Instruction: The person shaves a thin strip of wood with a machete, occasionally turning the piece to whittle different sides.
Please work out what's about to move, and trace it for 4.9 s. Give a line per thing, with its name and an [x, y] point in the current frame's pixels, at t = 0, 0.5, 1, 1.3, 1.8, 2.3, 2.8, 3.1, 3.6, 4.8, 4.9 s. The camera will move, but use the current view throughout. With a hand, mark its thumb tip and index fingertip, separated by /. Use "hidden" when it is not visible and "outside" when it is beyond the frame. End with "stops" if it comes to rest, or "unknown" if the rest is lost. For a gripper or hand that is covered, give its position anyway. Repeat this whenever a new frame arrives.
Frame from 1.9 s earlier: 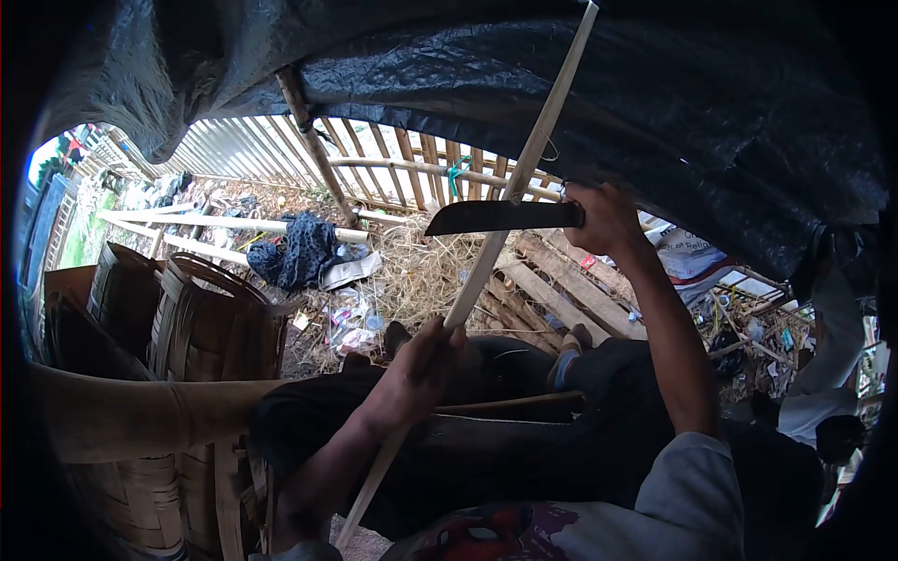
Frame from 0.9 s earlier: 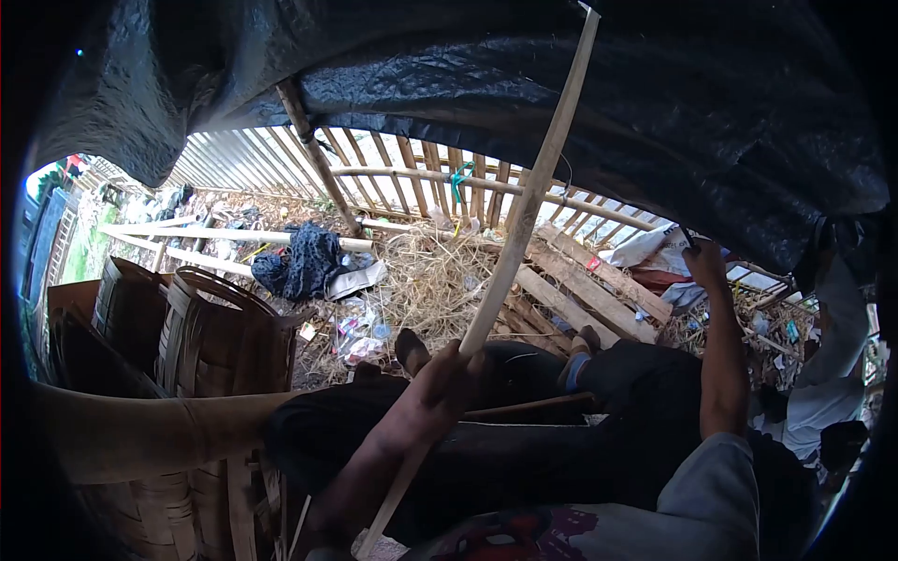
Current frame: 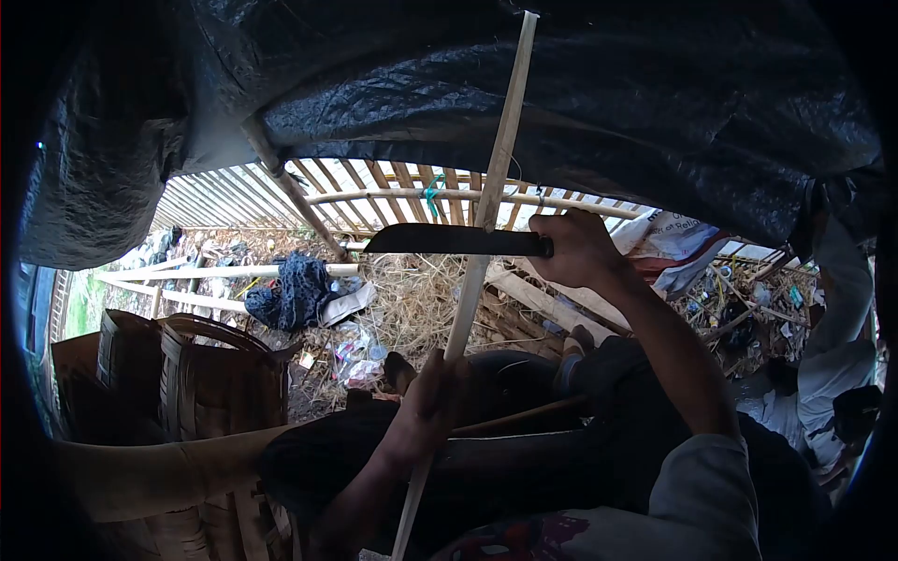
long pale wooden strip: [473, 283] [466, 286] [454, 279] [454, 281] [473, 281] [476, 286] [469, 289] [461, 289] [473, 282] [445, 281] [449, 285]
dark-bladed machete: [470, 241] [479, 221] [644, 188] [520, 224] [502, 228] [434, 248] [457, 237] [543, 166] [490, 192] [590, 176] [513, 202]
left hand: [454, 376]/[460, 364] [452, 388]/[455, 370] [437, 408]/[440, 386] [446, 388]/[451, 370] [462, 366]/[468, 368] [464, 369]/[470, 380] [455, 371]/[463, 380] [443, 376]/[452, 391] [458, 380]/[464, 390] [428, 399]/[439, 410] [438, 390]/[445, 398]
right hand: [529, 249]/[540, 241] [546, 216]/[550, 204] [642, 204]/[646, 197] [586, 250]/[595, 242] [555, 270]/[571, 270] [516, 266]/[528, 259] [537, 247]/[545, 234] [585, 202]/[591, 191] [547, 225]/[557, 223] [599, 203]/[606, 199] [571, 232]/[577, 222]

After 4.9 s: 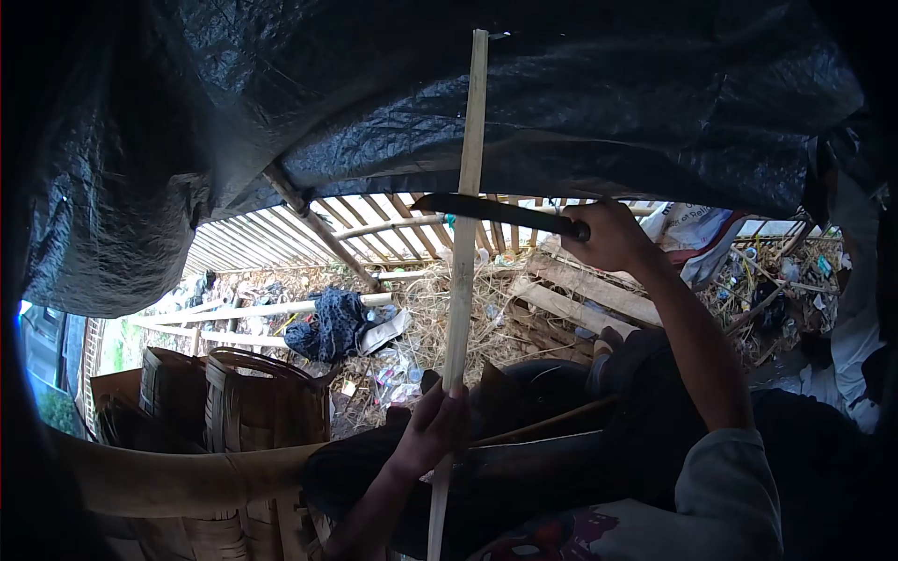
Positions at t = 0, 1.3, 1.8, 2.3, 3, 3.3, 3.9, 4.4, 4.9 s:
long pale wooden strip: [460, 295] [466, 282] [482, 290] [481, 287] [483, 287] [483, 288] [487, 294] stops
dark-bladed machete: [512, 215] [640, 190] [488, 222] [493, 169] [497, 178] [541, 153] [480, 241] [503, 263] [512, 275]
left hand: [458, 390]/[466, 397] [464, 404]/[469, 405] [469, 398]/[480, 404] [468, 402]/[477, 416] [466, 401]/[475, 422] [466, 401]/[477, 420] [479, 416]/[477, 414] stops
right hand: [569, 234]/[573, 224] [633, 185]/[646, 188] [553, 242]/[558, 232] [543, 197]/[555, 192] [539, 205]/[552, 203] [558, 193]/[567, 193] [543, 264]/[557, 258] [562, 281]/[575, 276] [569, 290]/[576, 283]

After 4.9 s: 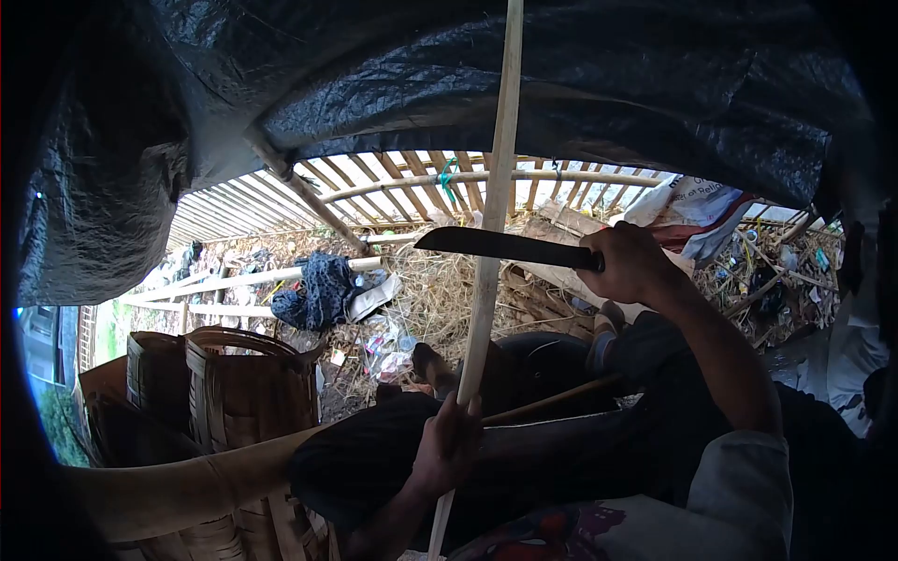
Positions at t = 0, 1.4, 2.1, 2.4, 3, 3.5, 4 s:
dark-bladed machete: [519, 248] [529, 232] [632, 178] [547, 239] [550, 158] [556, 161] [541, 135]
left hand: [478, 409]/[474, 406] [470, 404]/[473, 397] [477, 408]/[477, 399] [476, 405]/[481, 395] [467, 390]/[479, 399] [471, 398]/[481, 404] [474, 397]/[482, 402]
right hand: [584, 268]/[591, 261] [592, 249]/[602, 243] [626, 197]/[636, 200] [599, 244]/[605, 229] [593, 190]/[606, 189] [590, 202]/[599, 198] [582, 181]/[593, 180]

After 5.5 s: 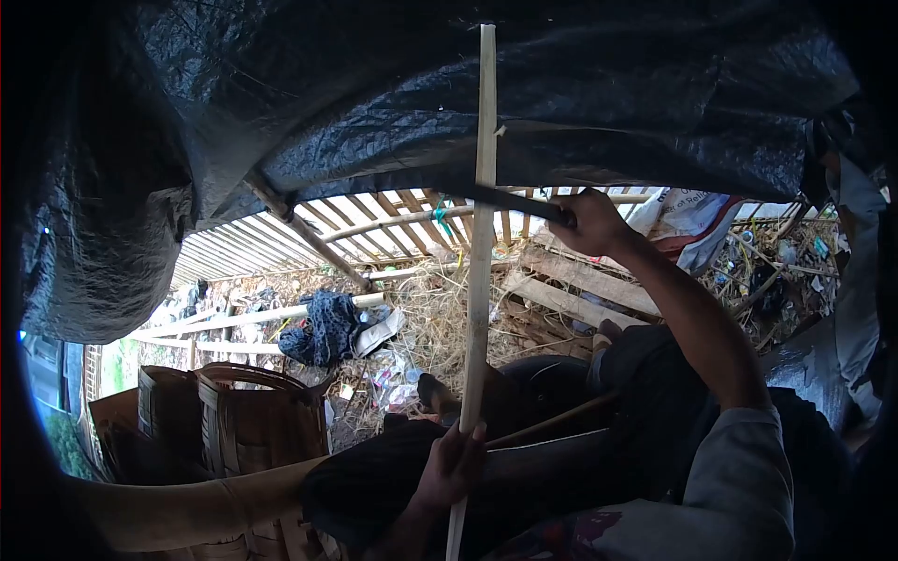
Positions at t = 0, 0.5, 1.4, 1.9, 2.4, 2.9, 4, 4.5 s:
long pale wooden strip: [480, 292] [476, 295] [480, 281] [485, 266] [489, 272] [491, 278] [495, 297] [493, 306]
dark-bladed machete: [516, 203] [527, 166] [560, 174] [592, 172] [550, 147] [548, 156] [517, 201] [509, 207]
left hand: [481, 427]/[482, 434] [479, 427]/[482, 436] [470, 426]/[481, 439] [461, 418]/[479, 444] [465, 418]/[488, 441] [471, 421]/[491, 439] [478, 426]/[494, 430] [479, 429]/[491, 433]
right hand: [552, 219]/[561, 217] [551, 211]/[563, 211] [558, 199]/[570, 205] [578, 206]/[593, 206] [579, 165]/[572, 184] [565, 173]/[565, 193] [552, 202]/[565, 229] [533, 243]/[540, 240]

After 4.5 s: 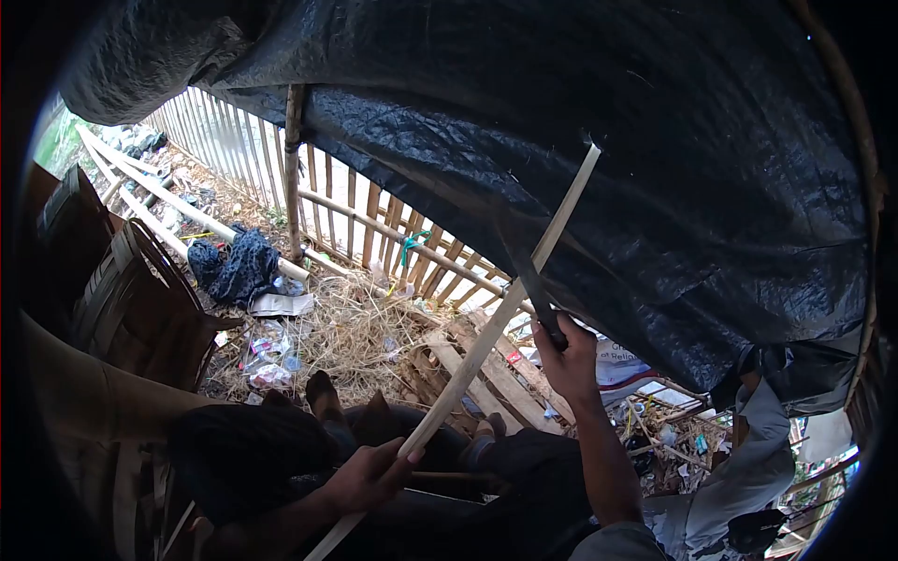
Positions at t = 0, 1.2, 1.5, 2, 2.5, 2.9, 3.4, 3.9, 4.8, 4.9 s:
dark-bladed machete: [535, 288] [492, 351] [506, 348] [591, 321] [514, 367] [512, 354] [600, 318] [523, 358] [621, 341] [608, 338]
left hand: [417, 452]/[414, 460] [417, 458]/[406, 466] [413, 459]/[400, 466] [406, 473]/[393, 475] [411, 465]/[399, 472] [410, 466]/[394, 466] [416, 470]/[402, 472] [409, 471]/[398, 468] [407, 477]/[398, 476] [407, 466]/[397, 474]
right hand: [537, 324]/[540, 324] [519, 361]/[524, 356] [529, 360]/[534, 352] [584, 328]/[590, 334] [543, 359]/[546, 353] [542, 363]/[543, 352] [586, 336]/[590, 342] [553, 359]/[561, 352] [614, 337]/[620, 342] [605, 338]/[611, 342]

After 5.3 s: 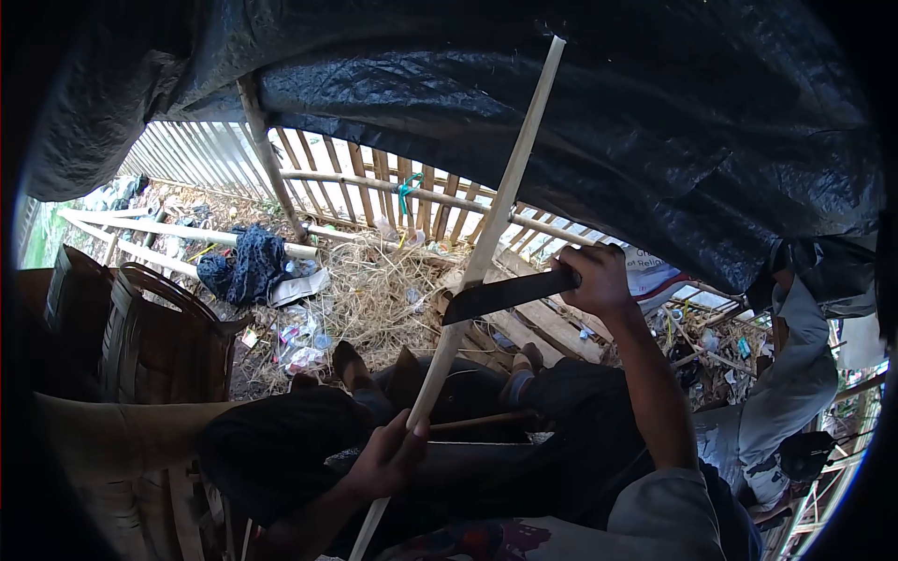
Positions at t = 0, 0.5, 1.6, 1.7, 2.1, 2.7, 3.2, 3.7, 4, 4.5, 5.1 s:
long pale wooden strip: [460, 311] [462, 309] [459, 291] [459, 290] [455, 297] [447, 295] [452, 284] [451, 275] [448, 278] [442, 274] [443, 273]
dark-bladed machete: [519, 290] [509, 285] [501, 291] [494, 290] [490, 282] [640, 244] [490, 269] [483, 216] [505, 172] [532, 177] [504, 197]
left hand: [422, 421]/[424, 435] [426, 426]/[423, 435] [412, 427]/[422, 433] [412, 425]/[420, 437] [412, 424]/[418, 441] [399, 431]/[408, 447] [407, 425]/[416, 445] [410, 436]/[410, 455] [404, 431]/[400, 457] [403, 430]/[402, 457] [396, 463]/[397, 458]
right hand: [562, 267]/[565, 259] [553, 280]/[554, 267] [555, 287]/[561, 269] [556, 289]/[560, 270] [546, 281]/[545, 260] [633, 246]/[642, 250] [543, 268]/[543, 244] [537, 234]/[540, 213] [555, 211]/[559, 201] [562, 210]/[566, 204] [543, 220]/[547, 209]

